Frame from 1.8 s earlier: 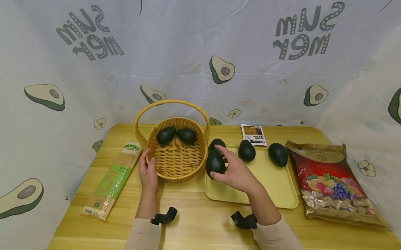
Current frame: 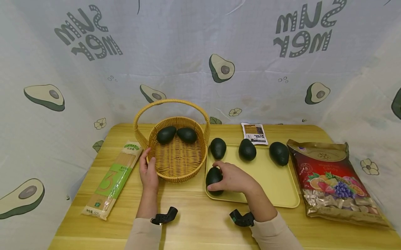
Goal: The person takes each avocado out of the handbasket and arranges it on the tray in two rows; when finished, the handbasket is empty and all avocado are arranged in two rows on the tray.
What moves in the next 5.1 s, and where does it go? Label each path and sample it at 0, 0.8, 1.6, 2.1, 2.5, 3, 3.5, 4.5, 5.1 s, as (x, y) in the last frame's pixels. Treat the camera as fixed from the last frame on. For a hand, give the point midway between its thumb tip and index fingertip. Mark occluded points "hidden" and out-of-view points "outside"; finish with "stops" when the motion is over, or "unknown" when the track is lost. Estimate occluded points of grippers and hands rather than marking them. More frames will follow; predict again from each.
right hand: (218, 177) (216, 178) (216, 180) (218, 180) (218, 181) (219, 177) (211, 165) (183, 132) (186, 138)

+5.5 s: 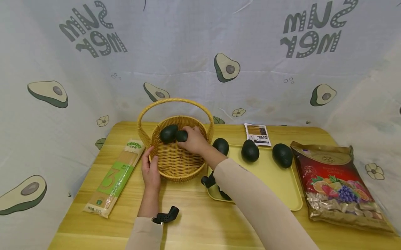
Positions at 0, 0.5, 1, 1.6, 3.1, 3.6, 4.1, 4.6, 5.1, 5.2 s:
dark green avocado: (184, 136) (177, 135) (189, 143) (219, 152) (255, 178) (255, 182) (256, 185) stops
right hand: (187, 136) (183, 135) (192, 143) (222, 151) (259, 173) (257, 175) (258, 179) stops

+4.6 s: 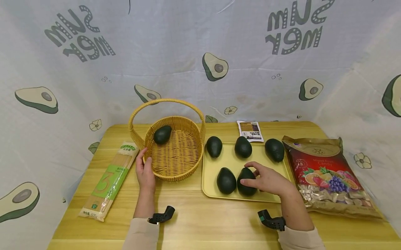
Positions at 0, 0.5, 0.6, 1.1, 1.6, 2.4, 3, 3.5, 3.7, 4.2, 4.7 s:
right hand: (251, 175) (251, 176) (250, 176) (252, 176) (251, 175) (252, 176) (258, 177) (256, 177) (255, 177) (250, 169) (216, 172)

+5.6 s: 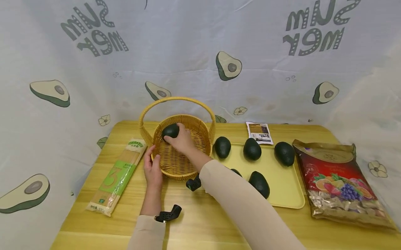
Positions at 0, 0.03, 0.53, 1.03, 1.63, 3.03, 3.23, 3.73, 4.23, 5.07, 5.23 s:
dark green avocado: (170, 132) (171, 132) (166, 137) (168, 133) (174, 131) (254, 157) (270, 163) (288, 179) (297, 188) (298, 193) (298, 193)
right hand: (177, 130) (177, 130) (169, 134) (171, 131) (180, 127) (260, 155) (275, 159) (292, 174) (301, 182) (302, 186) (302, 186)

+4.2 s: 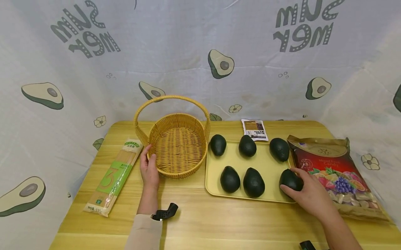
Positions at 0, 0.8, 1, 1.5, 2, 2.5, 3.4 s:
dark green avocado: (230, 179) (230, 179) (230, 179) (230, 179) (230, 179) (230, 181) (217, 180)
right hand: (295, 177) (296, 181) (296, 180) (294, 172) (246, 178) (233, 181) (219, 182)

